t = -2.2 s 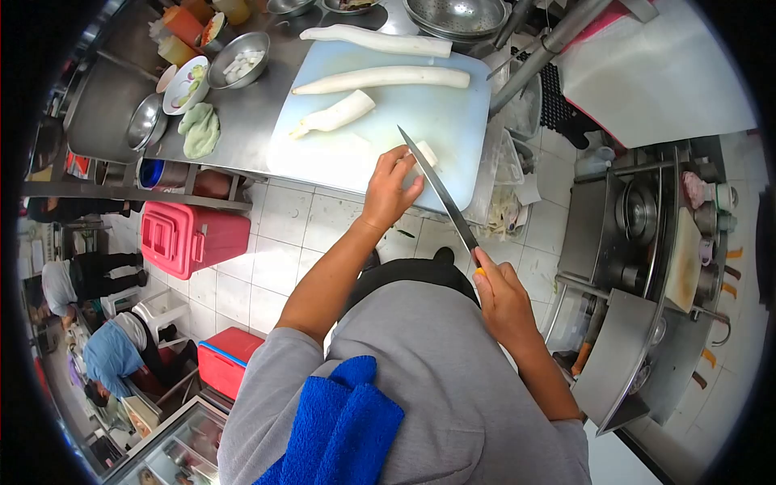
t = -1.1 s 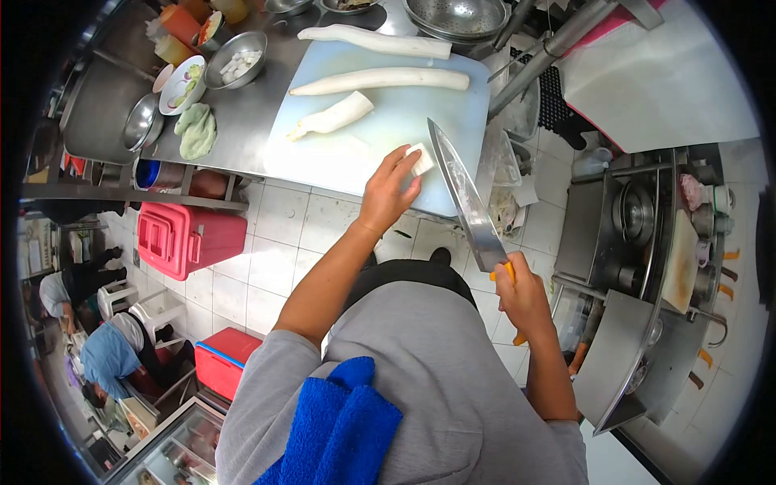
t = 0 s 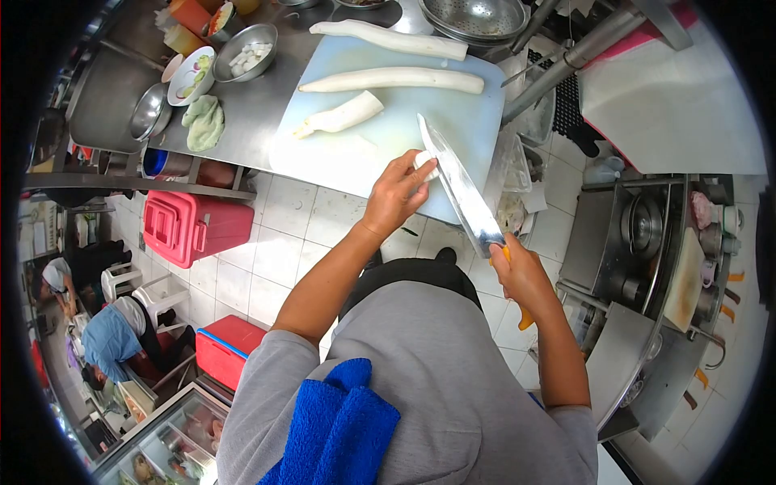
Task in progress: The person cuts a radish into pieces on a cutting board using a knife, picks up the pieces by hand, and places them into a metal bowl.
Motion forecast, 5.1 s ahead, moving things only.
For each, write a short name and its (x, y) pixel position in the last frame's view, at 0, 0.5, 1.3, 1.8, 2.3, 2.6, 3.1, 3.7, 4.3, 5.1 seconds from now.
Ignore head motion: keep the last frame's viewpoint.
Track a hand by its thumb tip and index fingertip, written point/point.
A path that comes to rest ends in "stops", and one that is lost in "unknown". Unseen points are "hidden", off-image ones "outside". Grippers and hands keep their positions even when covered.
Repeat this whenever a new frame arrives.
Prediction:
large knife with orange handle: (478, 218) (484, 222) (459, 221) (514, 235) (473, 243) (532, 247) (521, 258) (482, 250) (494, 249) (486, 226)
white radish chunk: (426, 165) (428, 167) (430, 164) (428, 166) (390, 145) (387, 144) (382, 143) (376, 142) (361, 149) (397, 157)
left hand: (423, 182)/(435, 158) (426, 181)/(427, 159) (424, 184)/(423, 161) (427, 184)/(423, 161) (400, 165)/(401, 136) (418, 170)/(421, 157) (413, 169)/(413, 143) (363, 132)/(375, 116) (380, 154)/(354, 123) (403, 166)/(389, 132)
right hand: (492, 245)/(500, 254) (497, 270)/(497, 245) (472, 276)/(476, 248) (519, 285)/(519, 272) (492, 284)/(492, 288) (537, 276)/(531, 280) (542, 286)/(527, 290) (500, 280)/(495, 285) (503, 288)/(505, 284) (495, 274)/(508, 250)

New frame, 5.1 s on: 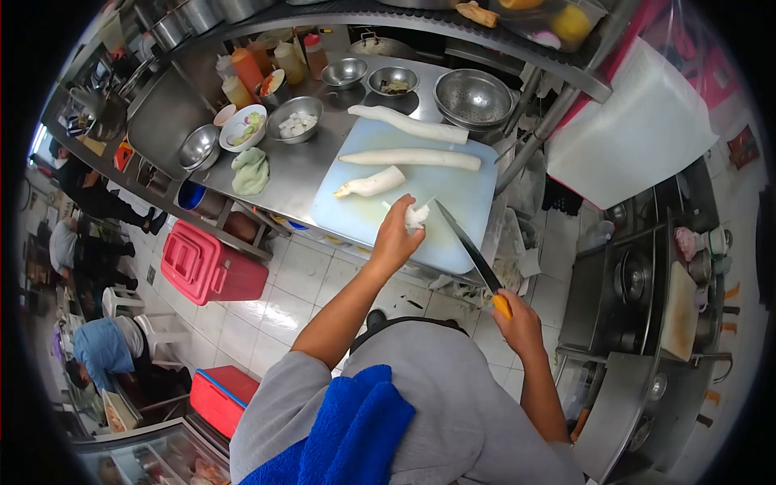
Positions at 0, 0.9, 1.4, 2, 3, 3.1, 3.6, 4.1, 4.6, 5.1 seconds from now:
large knife with orange handle: (484, 269) (480, 286) (472, 290) (460, 290) (456, 291) (456, 291) (454, 285) (451, 276) (449, 268) (446, 261)
left hand: (420, 223)/(411, 196) (423, 243)/(427, 229) (411, 247)/(426, 225) stops
right hand: (492, 307)/(502, 288) (491, 317)/(493, 303) (481, 311)/(487, 321) (468, 311)/(475, 320) (462, 315)/(464, 321) (462, 314)/(463, 321) (459, 309)/(461, 316) (455, 297)/(460, 307) (452, 285)/(456, 297) (448, 275)/(448, 283)

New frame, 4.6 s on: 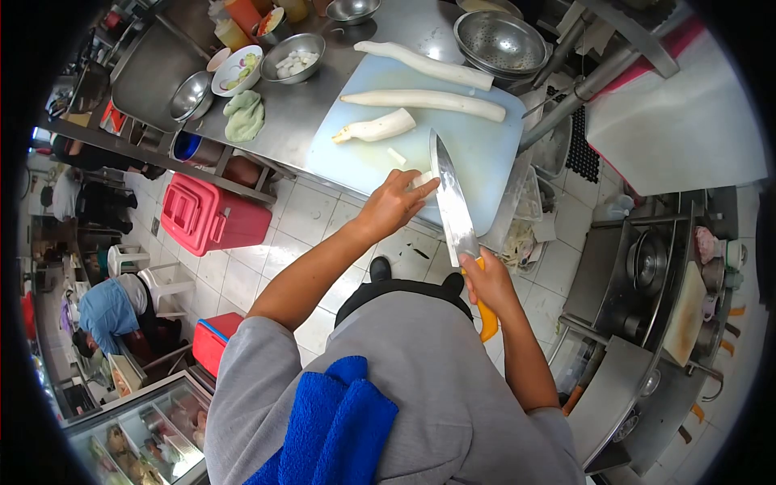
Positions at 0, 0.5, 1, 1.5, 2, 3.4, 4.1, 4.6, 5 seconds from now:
large knife with orange handle: (460, 232) (457, 223) (452, 215) (496, 247) (526, 258) (501, 265) (488, 252) (488, 250) (473, 234)
white radish chunk: (424, 183) (424, 183) (422, 184) (420, 181) (423, 179) (408, 171) (415, 175) stops
left hand: (419, 200)/(439, 179) (420, 201)/(440, 178) (420, 202)/(438, 175) (417, 188)/(417, 171) (421, 185)/(419, 160) (407, 189)/(400, 162) (414, 184)/(410, 163) stops
right hand: (461, 253)/(464, 265) (457, 241)/(457, 249) (452, 230)/(453, 239) (498, 269)/(499, 278) (521, 296)/(531, 272) (507, 294)/(515, 289) (502, 281)/(514, 279) (503, 283)/(517, 280) (486, 263)/(500, 262)

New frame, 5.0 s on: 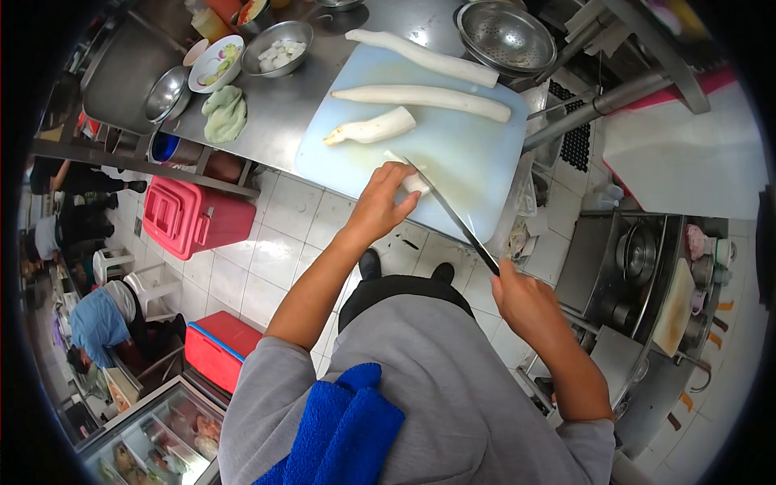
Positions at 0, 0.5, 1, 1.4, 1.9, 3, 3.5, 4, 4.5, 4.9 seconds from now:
large knife with orange handle: (477, 244) (477, 248) (483, 266) (467, 247) (498, 211) (451, 176) stops
white radish chunk: (415, 182) (417, 180) (417, 180) (420, 179) (424, 176) (412, 222) (350, 176) (280, 79) (274, 53) (274, 53)
left hand: (416, 193)/(414, 169) (415, 192)/(406, 174) (414, 192)/(408, 174) (414, 194)/(407, 172) (424, 188)/(422, 154) (412, 229)/(420, 199) (308, 179)/(315, 167) (234, 80)/(240, 72) (227, 193)/(237, 190) (253, 159)/(264, 156)
right hand: (493, 278)/(506, 276) (491, 283)/(506, 280) (497, 302)/(512, 301) (480, 279)/(492, 276) (513, 246)/(523, 234) (435, 251)/(426, 210) (345, 181)/(357, 161) (277, 70)/(293, 63) (425, 172)/(425, 166) (473, 207)/(476, 177)

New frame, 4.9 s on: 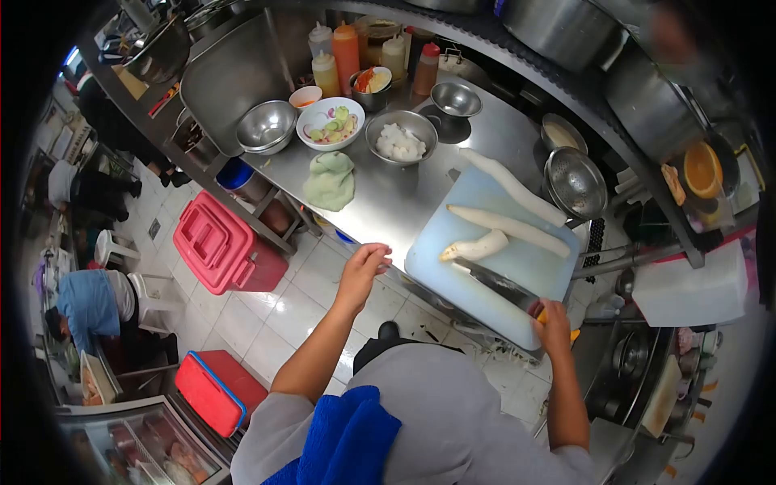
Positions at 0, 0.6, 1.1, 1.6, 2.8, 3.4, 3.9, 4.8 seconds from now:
large knife with orange handle: (521, 297) (540, 352) (583, 386) (596, 403) (531, 373) (521, 357) (550, 353) (519, 358)
short tapered radish end: (475, 247) (475, 247) (475, 247) (475, 247) (475, 247) (484, 239) (488, 290) (484, 299)
left hand: (381, 247)/(387, 246) (464, 312)/(467, 303) (545, 384)/(566, 362) (561, 370)/(566, 351) (463, 275)/(471, 262) (488, 247)/(485, 225) (487, 297)/(495, 278) (480, 305)/(494, 288)
right hand: (533, 321)/(541, 299) (556, 378)/(549, 371) (583, 410)/(581, 404) (591, 418)/(588, 417) (527, 402)/(527, 399) (524, 384)/(522, 385) (546, 379)/(547, 376) (522, 390)/(531, 385)

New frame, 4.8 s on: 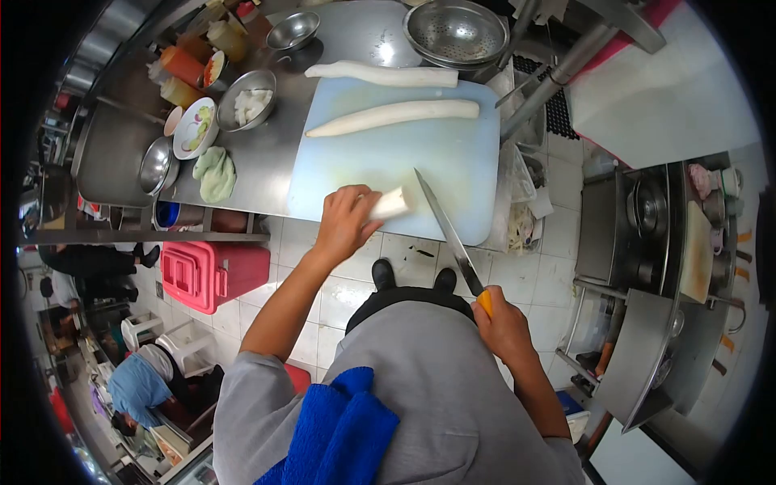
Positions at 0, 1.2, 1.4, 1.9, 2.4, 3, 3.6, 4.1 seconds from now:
large knife with orange handle: (463, 259) (450, 266) (449, 267) (441, 261) (429, 247) (471, 243) (469, 265) (470, 275)
short tapered radish end: (375, 210) (381, 191) (382, 191) (381, 190) (377, 193) (323, 162) (338, 168) (338, 168)
white radish chunk: hidden (400, 178) (401, 178) (400, 177) (400, 179) (399, 178) (408, 192) (415, 204)
left hand: (377, 218)/(378, 193) (380, 197)/(382, 178) (380, 198)/(382, 179) (380, 197)/(382, 178) (380, 200)/(382, 180) (370, 174)/(369, 147) (409, 201)/(407, 174) (413, 213)/(418, 189)
right hand: (474, 302)/(487, 291) (464, 312)/(480, 295) (462, 313)/(478, 297) (455, 310)/(474, 306) (441, 289)/(457, 285) (474, 284)/(490, 276) (474, 299)/(490, 297) (478, 314)/(491, 308)

